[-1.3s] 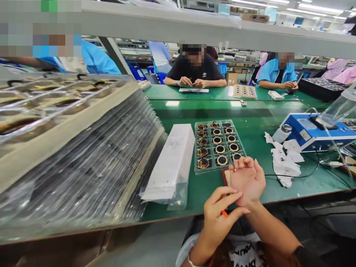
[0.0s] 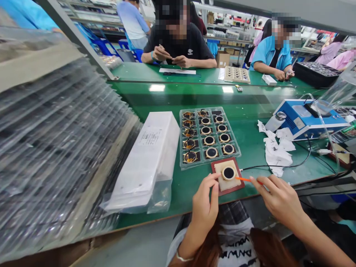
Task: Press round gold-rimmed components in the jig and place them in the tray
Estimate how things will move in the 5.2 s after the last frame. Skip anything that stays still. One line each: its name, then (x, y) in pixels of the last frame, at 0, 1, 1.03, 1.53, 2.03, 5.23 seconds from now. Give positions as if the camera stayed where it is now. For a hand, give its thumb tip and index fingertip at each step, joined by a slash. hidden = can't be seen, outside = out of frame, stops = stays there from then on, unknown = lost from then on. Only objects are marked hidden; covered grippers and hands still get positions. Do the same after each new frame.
orange plastic stick: (245, 179) (254, 182) (254, 182) (251, 180) (264, 165) (206, 110)
left hand: (214, 186)/(219, 185) (226, 174)/(227, 171) (226, 173)/(228, 171) (226, 172)/(229, 170) (234, 180)/(229, 169) (201, 185)/(213, 187)
right hand: (264, 187)/(251, 178) (266, 188)/(258, 183) (265, 188)/(258, 183) (260, 185)/(253, 180) (263, 176)/(256, 170) (205, 116)/(202, 117)

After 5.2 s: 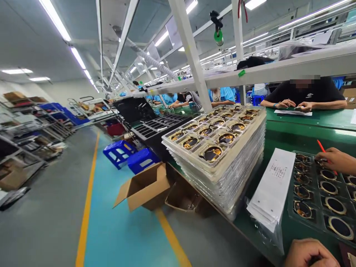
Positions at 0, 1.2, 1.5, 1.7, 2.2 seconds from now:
orange plastic stick: (326, 156) outside outside outside outside
round gold-rimmed component: (324, 162) (315, 255) (317, 248) (327, 253) (337, 260)
left hand: (336, 262)/outside outside/(311, 235) (336, 266)/(308, 226) outside/(318, 231) outside/(329, 238)
right hand: (321, 162)/(315, 161) outside/(345, 258) outside/(348, 258) outside/(345, 256) outside/(350, 259)

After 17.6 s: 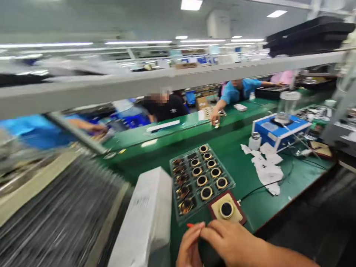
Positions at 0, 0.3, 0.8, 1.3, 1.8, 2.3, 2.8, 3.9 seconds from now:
orange plastic stick: hidden (235, 206) (243, 209) (241, 210) (241, 211) (237, 211) (237, 212) (228, 200)
right hand: (207, 243)/(197, 234) (251, 211)/(234, 209) (258, 211)/(243, 209) (255, 211)/(241, 211) (252, 214)/(241, 211) (249, 214)/(238, 212) (250, 219)/(236, 213) (228, 217)/(219, 205)

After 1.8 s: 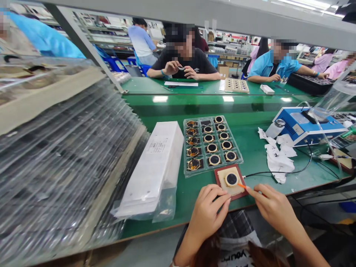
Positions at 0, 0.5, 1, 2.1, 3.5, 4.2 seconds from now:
orange plastic stick: (246, 188) (242, 187) (241, 188) (236, 175) (217, 116) hidden
round gold-rimmed component: (231, 179) (231, 179) (231, 179) (230, 179) (205, 123) hidden
left hand: (227, 199)/(231, 198) (225, 196)/(228, 199) (225, 195)/(227, 202) (225, 197)/(228, 203) (220, 200)/(222, 204) (220, 200)/(222, 204)
right hand: (257, 195)/(246, 188) (254, 194)/(243, 188) (253, 197)/(240, 189) (232, 188)/(227, 176) (217, 120)/(218, 119) unknown

